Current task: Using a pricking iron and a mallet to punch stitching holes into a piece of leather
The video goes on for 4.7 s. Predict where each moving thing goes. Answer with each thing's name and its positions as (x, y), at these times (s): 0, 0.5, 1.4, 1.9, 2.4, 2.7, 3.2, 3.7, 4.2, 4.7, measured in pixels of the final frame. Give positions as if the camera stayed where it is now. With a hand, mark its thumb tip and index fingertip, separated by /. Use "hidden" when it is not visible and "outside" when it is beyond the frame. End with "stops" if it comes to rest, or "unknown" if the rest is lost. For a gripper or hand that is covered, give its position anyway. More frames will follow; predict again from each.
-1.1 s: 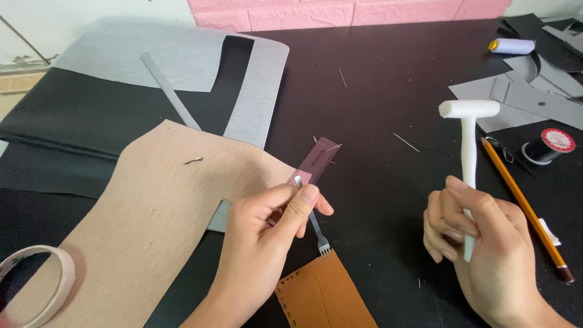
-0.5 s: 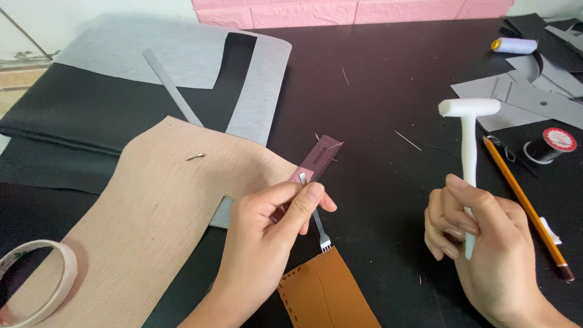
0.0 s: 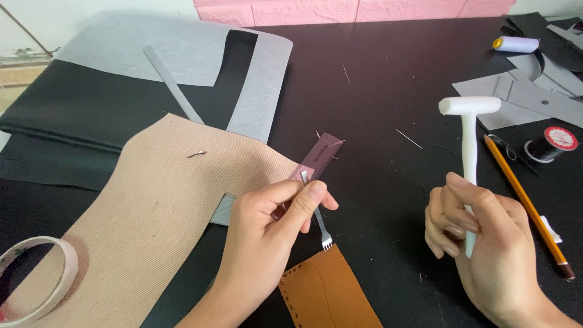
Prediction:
white mallet: (469, 151) (467, 151) (400, 170) (376, 206) (372, 200) (355, 217) (362, 219) stops
metal pricking iron: (318, 213) (317, 213) (337, 212) (317, 219) (288, 258) (288, 252) (256, 244) (263, 258) stops
tan leather piece: (328, 294) (328, 294) (328, 294) (328, 294) (332, 294) (333, 298) (336, 304) (359, 309) (363, 314) (365, 311)
left hand: (320, 186)/(337, 211) (321, 187)/(336, 213) (355, 226)/(338, 232) (319, 202)/(328, 221) (321, 285)/(279, 269) (322, 305)/(277, 286) (323, 288)/(260, 294) (343, 306)/(259, 295) (340, 299)/(264, 291) (344, 306)/(263, 299)
right hand: (455, 178)/(479, 234) (453, 178)/(477, 234) (407, 206)/(384, 213) (371, 243)/(366, 235) (385, 217)/(371, 217) (374, 235)/(359, 214) (377, 267)/(352, 264) (383, 280)/(373, 290) (389, 296)/(395, 306) (390, 293)/(391, 300)

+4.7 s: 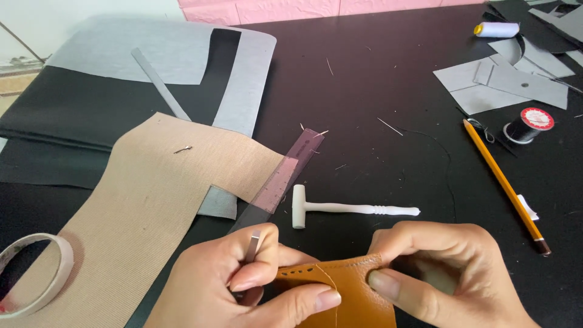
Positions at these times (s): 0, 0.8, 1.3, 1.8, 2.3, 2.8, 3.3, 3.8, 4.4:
metal pricking iron: (251, 250) (254, 267) (254, 276) (254, 267) (256, 277) (258, 273) (261, 270) (259, 251) (201, 173)
tan leather piece: (349, 297) (356, 298) (355, 301) (351, 299) (351, 300) (352, 300) (354, 301) (349, 300) (337, 284)
left hand: (329, 293)/(248, 289) (351, 310)/(252, 306) (346, 309)/(250, 312) (339, 300)/(239, 302) (338, 302)/(235, 310) (339, 298)/(243, 306) (339, 302)/(249, 308) (333, 294)/(252, 295) (195, 180)/(204, 177)
right hand: (371, 278)/(372, 284) (374, 271)/(368, 272) (373, 272)/(368, 274) (371, 271)/(375, 276) (368, 272)/(375, 280) (376, 278)/(384, 279) (379, 281)/(380, 297) (374, 277)/(378, 293) (370, 250)/(368, 268)

